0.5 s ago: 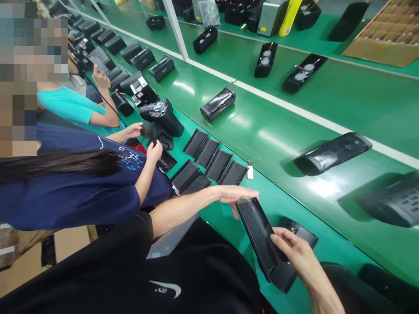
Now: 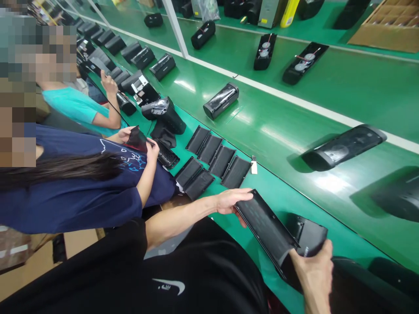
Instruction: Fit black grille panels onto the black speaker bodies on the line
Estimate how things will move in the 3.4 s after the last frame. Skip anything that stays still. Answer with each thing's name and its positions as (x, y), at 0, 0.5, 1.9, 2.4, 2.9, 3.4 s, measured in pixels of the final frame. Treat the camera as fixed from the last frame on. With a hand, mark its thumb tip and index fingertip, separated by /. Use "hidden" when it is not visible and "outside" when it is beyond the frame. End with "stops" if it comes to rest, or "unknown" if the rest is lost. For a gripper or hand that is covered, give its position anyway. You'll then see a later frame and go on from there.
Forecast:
black curved grille panel: (265, 227) (270, 236) (276, 244) stops
black speaker body with white logo: (306, 244) (317, 244) stops
left hand: (255, 197)/(258, 200) (256, 208)/(257, 206) (251, 222)/(261, 212) (246, 226)/(264, 212) (253, 221)/(264, 212) (252, 223)/(264, 213)
right hand: (283, 239)/(325, 239) (290, 259)/(293, 259) (296, 261)/(300, 262) (299, 263)/(304, 264) (295, 263)/(301, 263) (294, 260)/(299, 262)

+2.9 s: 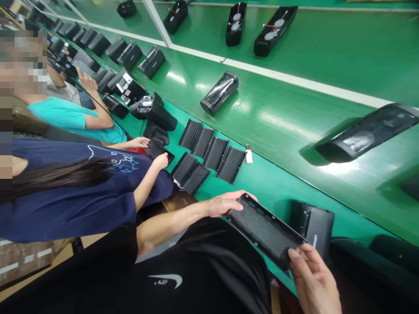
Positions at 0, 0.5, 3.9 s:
black curved grille panel: (268, 232) (267, 231) (281, 219)
right hand: (289, 249)/(297, 248) (288, 246)/(295, 247) (304, 237)/(315, 240)

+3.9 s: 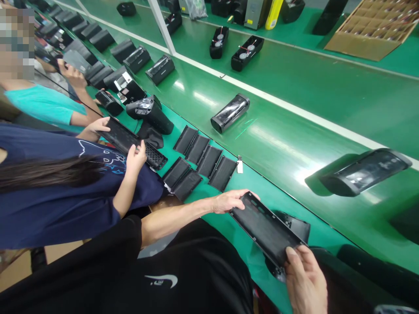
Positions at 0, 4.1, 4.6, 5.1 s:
black speaker body: (365, 172) (275, 231) (275, 251) (268, 250)
right hand: (286, 246)/(295, 248) (267, 256)/(319, 247) unknown

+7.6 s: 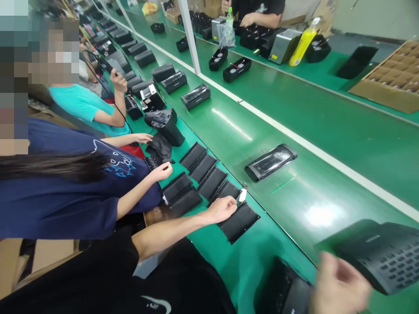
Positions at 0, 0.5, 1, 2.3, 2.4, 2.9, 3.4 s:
black curved grille panel: (239, 222) (243, 244) (242, 298) (243, 309) stops
left hand: (236, 206)/(236, 205) (246, 202)/(245, 203) (229, 250)/(236, 239) (219, 271)/(235, 250) (219, 273)/(235, 250) (220, 283)/(237, 254) (220, 279)/(237, 251)
right hand: (313, 248)/(323, 251) (255, 261)/(253, 256) unknown

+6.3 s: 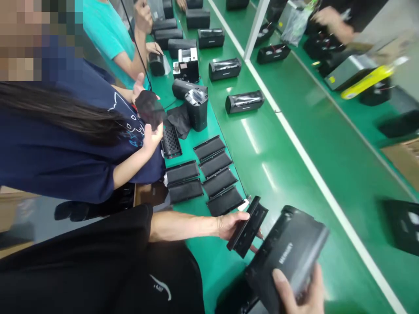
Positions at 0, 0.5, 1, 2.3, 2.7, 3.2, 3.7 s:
black curved grille panel: (247, 227) (238, 280) hidden hidden hidden hidden hidden
left hand: (247, 217)/(262, 232) (256, 268)/(265, 278) (258, 291)/(267, 293) (196, 306)/(222, 273) (190, 306)/(223, 268) (189, 311)/(215, 274) (193, 302)/(208, 273)

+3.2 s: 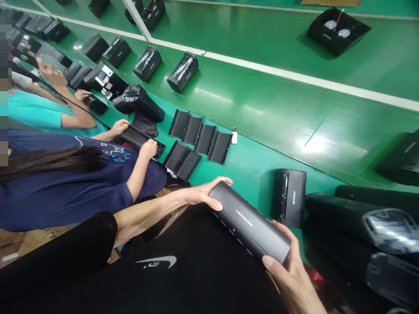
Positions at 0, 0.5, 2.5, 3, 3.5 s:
black speaker body: (249, 222) (247, 228) hidden (244, 221) (271, 251)

